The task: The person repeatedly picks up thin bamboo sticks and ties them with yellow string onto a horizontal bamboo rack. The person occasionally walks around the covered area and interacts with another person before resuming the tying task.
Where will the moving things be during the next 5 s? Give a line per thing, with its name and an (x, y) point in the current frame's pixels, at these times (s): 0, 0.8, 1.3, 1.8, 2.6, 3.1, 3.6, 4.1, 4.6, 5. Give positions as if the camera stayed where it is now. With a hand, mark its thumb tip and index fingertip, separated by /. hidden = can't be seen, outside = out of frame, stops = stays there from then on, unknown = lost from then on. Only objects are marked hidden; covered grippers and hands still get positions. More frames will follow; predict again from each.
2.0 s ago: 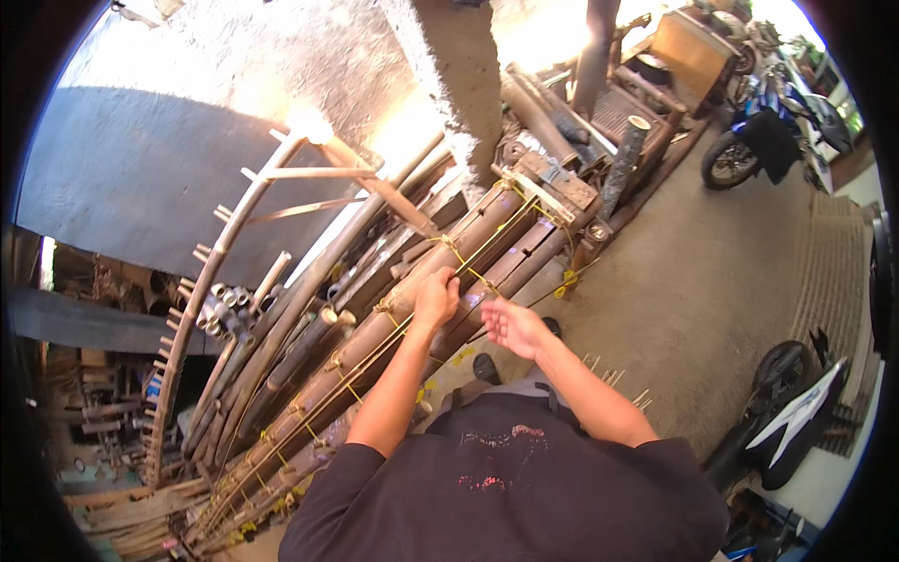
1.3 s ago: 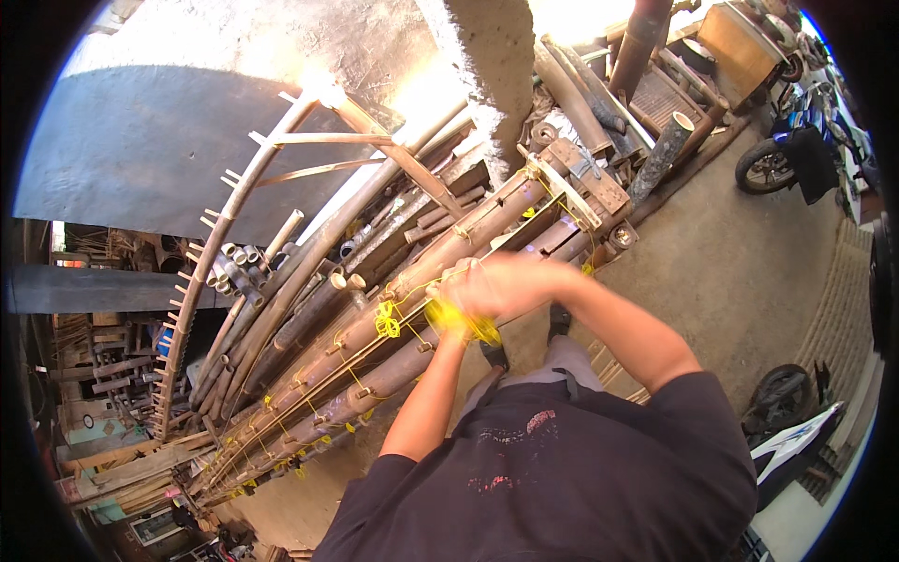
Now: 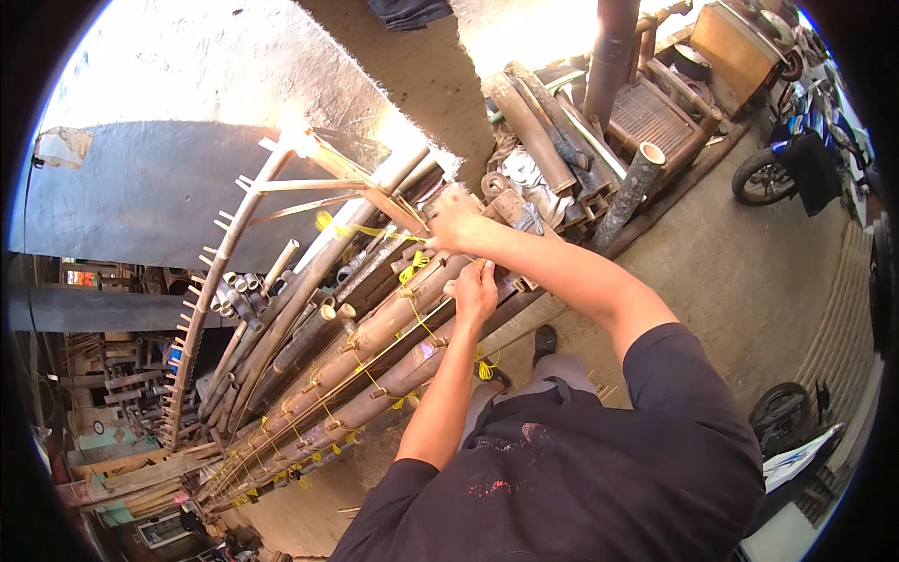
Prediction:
thin bamboo stick: (379, 355) (333, 395) (312, 413) (312, 411) (283, 434) (288, 430) (295, 425) (326, 394) (277, 433) (281, 434)
yellow string: (400, 236) (475, 256) (489, 264) (489, 264) (489, 264) (489, 264) (489, 264) (489, 264) hidden hidden
yellow string: (369, 374) (373, 377) (374, 380) (295, 336) (360, 374) stops
yellow string: hidden hidden (315, 412) (315, 412) (319, 417) (266, 389) (277, 463) (324, 421) (317, 414) (317, 414)
yellow string: hidden hidden (292, 434) (292, 434) (292, 434) (292, 434) (292, 434) (260, 428) (229, 422) (283, 453)
left hand: (490, 265)/(493, 269) (432, 194)/(435, 200) (368, 366)/(365, 359) (367, 363)/(369, 358) (317, 366)/(319, 357) (328, 392)/(333, 387) (329, 390)/(333, 389) (308, 345)/(312, 340) (306, 416)/(305, 407) (297, 415)/(302, 411)
right hand: (432, 250)/(437, 227) (509, 338)/(523, 339) (408, 382)/(398, 389) (326, 379)/(347, 379) (360, 427)/(356, 426) (287, 370)/(315, 361) (308, 447)/(318, 442) (359, 451)/(360, 445) (259, 423)/(263, 424) (289, 457)/(303, 456)

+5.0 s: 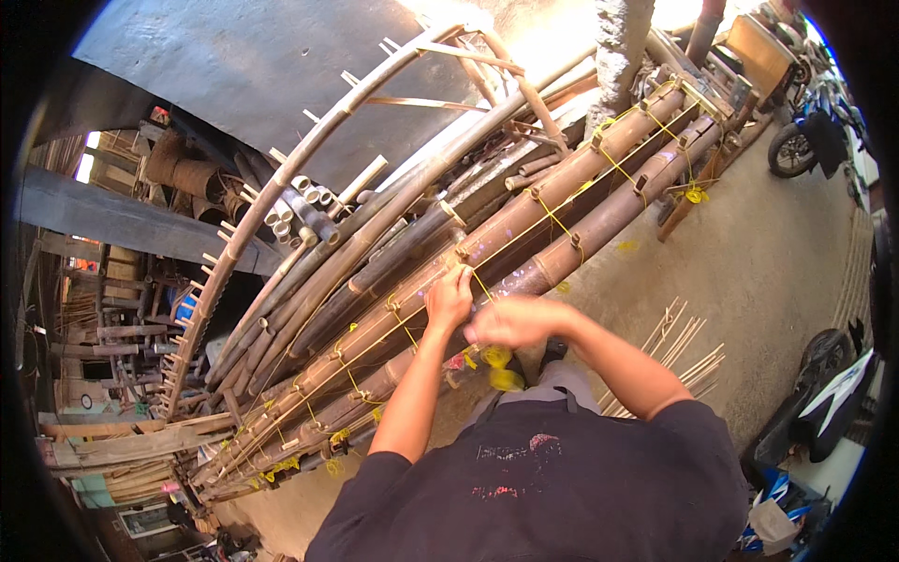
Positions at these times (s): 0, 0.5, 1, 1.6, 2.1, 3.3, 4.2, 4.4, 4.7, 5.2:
thin bamboo stick: (414, 316) (440, 293) (430, 300) (427, 306) (427, 306) (427, 306) (318, 390) (297, 404) (267, 450) (267, 450)
yellow string: (406, 329) (359, 296) (317, 265) (409, 329) stops
yellow string: hidden hidden hidden hidden hidden (326, 425) (234, 363) (313, 401) (317, 406) (308, 403)
yellow string: hidden hidden hidden hidden hidden hidden (282, 424) (282, 424) (275, 422) (264, 419)
left hand: (467, 268)/(467, 269) (439, 222)/(435, 218) (408, 319)/(407, 309) (385, 273)/(395, 274) (341, 332)/(345, 329) (330, 304)/(338, 298) (318, 385)/(320, 379) (315, 385)/(321, 383) (306, 385)/(313, 384) (286, 350)/(288, 342)
right hand: (471, 319)/(486, 322) (468, 372)/(462, 361) (351, 296)/(366, 300) (414, 388)/(434, 391) (393, 394)/(383, 398) (401, 404)/(389, 409) (259, 375)/(270, 375) (283, 371)/(304, 375) (323, 447)/(334, 447) (326, 448)/(322, 438)

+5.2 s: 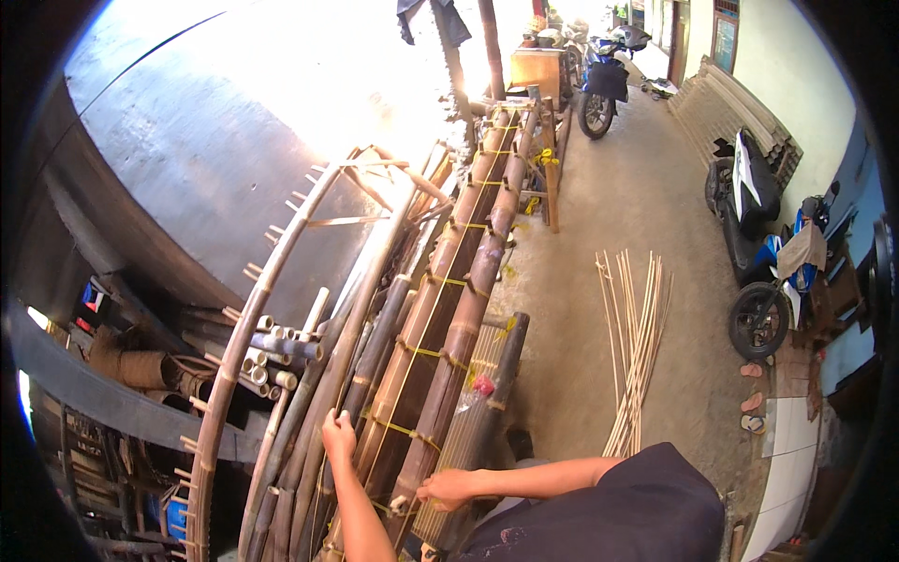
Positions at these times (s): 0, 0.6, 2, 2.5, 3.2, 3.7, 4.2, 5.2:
thin bamboo stick: (435, 302) (372, 445) (362, 478) (374, 461) (373, 480) (368, 482) (360, 499) (352, 527)
yellow string: (345, 511) (326, 520) (363, 517) stops
yellow string: hidden (363, 557) (325, 558) outside outside stops
left hand: (337, 415)/(334, 414) (365, 487)/(362, 481) (367, 541)/(352, 531) (347, 543)/(353, 542) (304, 545)/(301, 540) outside outside outside
right hand: (438, 503)/(427, 497) (309, 488)/(322, 478) outside outside outside outside outside outside

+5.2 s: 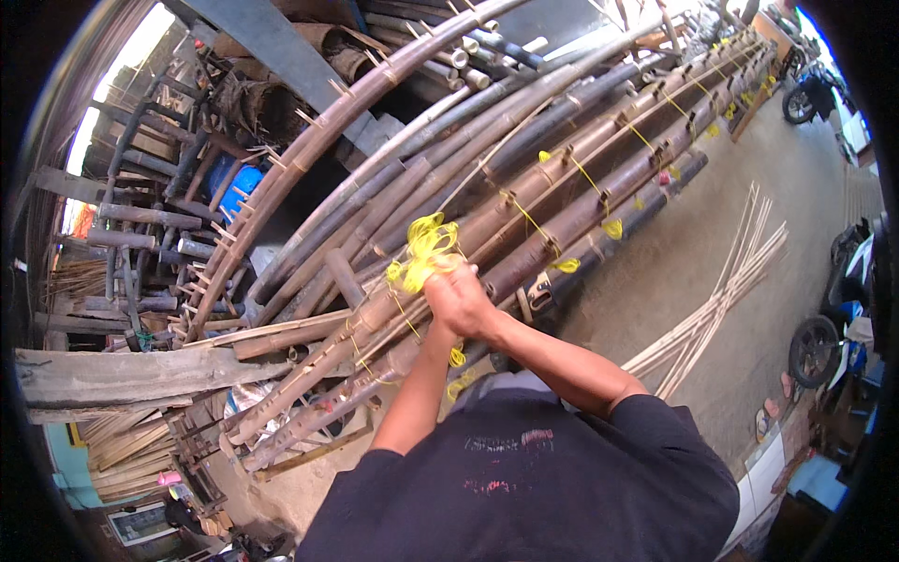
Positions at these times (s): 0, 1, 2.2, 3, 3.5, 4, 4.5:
thin bamboo stick: (576, 166) (588, 150) (560, 185) (498, 241) (516, 220) (507, 238) hidden
yellow string: (426, 253) (466, 277) (433, 303) stops
yellow string: (361, 358) (361, 358) (418, 329) (374, 364) (334, 346) (373, 355) (370, 357)
left hand: (470, 280)/(456, 274) (435, 202)/(433, 200) (406, 309)/(410, 310) (369, 362)/(372, 359) (375, 349)/(378, 349) (333, 286)/(348, 289) (352, 277)/(355, 276)
right hand: (429, 285)/(422, 280) (478, 347)/(501, 343) (416, 393)/(443, 384) (406, 370)/(394, 381) (307, 315)/(326, 326) (389, 413)/(405, 411) (532, 312)/(539, 307)

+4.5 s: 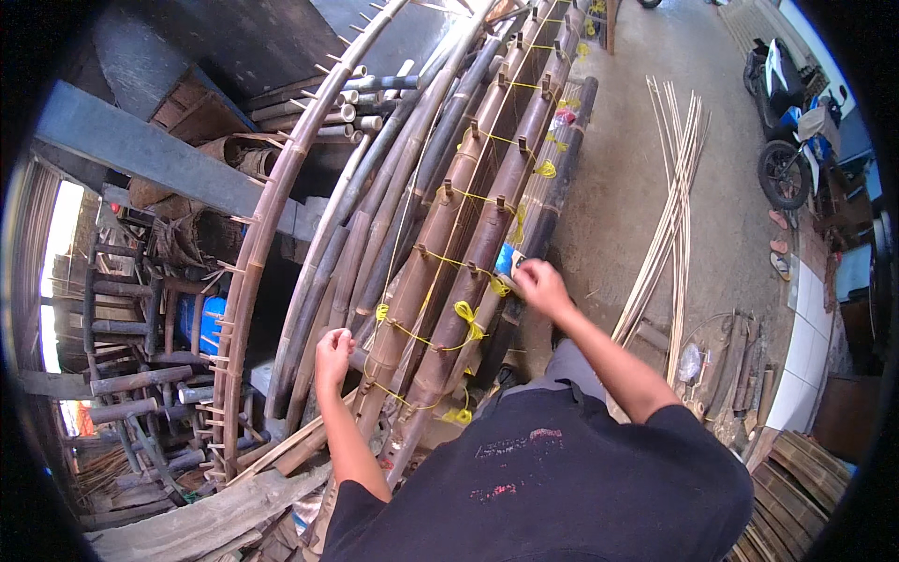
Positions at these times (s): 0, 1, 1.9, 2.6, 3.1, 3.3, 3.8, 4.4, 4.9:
thin bamboo stick: hidden hidden hidden (665, 232) (669, 229) (694, 209) (714, 40) (548, 47) (487, 93)
yellow string: (400, 398) (398, 369) hidden hidden hidden hidden hidden hidden hidden
left hand: (348, 333)/(350, 332) (413, 339)/(419, 341) (521, 312)/(512, 313) (669, 267)/(656, 253) (677, 263)/(659, 250) (672, 264)/(657, 259) (675, 116)/(664, 110) (553, 103)/(540, 118) (462, 171)/(450, 188)
right hand: (519, 277)/(523, 271) (519, 188)/(514, 192) (628, 251)/(636, 249) (668, 233)/(668, 237) (678, 228)/(680, 231) (707, 204)/(708, 210) (712, 61)/(706, 65) (556, 56)/(551, 65) (604, 94)/(603, 102)

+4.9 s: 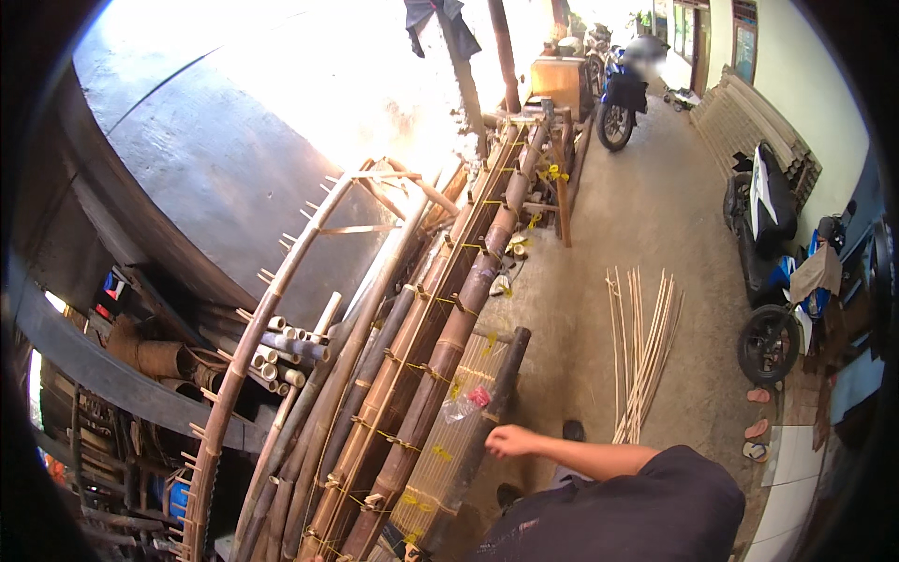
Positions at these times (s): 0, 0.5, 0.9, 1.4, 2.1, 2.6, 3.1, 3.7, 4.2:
thin bamboo stick: (386, 386) (417, 312) (454, 250) (476, 222) (485, 221) (490, 216) (490, 216) (501, 180) (509, 138)
yellow string: hidden hidden hidden (525, 124) (525, 124) (525, 124) (533, 124) (500, 118) (531, 113)
yellow string: hidden hidden (519, 146) (519, 146) (498, 167) (522, 152) (513, 144) stops
left hand: (311, 549)/(305, 555) (434, 307)/(420, 305) (487, 187)/(481, 181) (506, 158)/(503, 161) (514, 166)/(511, 168) (501, 144)/(504, 149) (515, 138)/(514, 144) (522, 140)/(521, 145) (511, 125)/(514, 128)
right hand: (486, 442)/(487, 446) (576, 323)/(575, 330) (582, 245)/(579, 252) (561, 189)/(560, 196) (487, 151)/(487, 155) (542, 167)/(550, 172) (557, 134)/(554, 136) (499, 131)/(495, 130) (553, 143)/(560, 151)

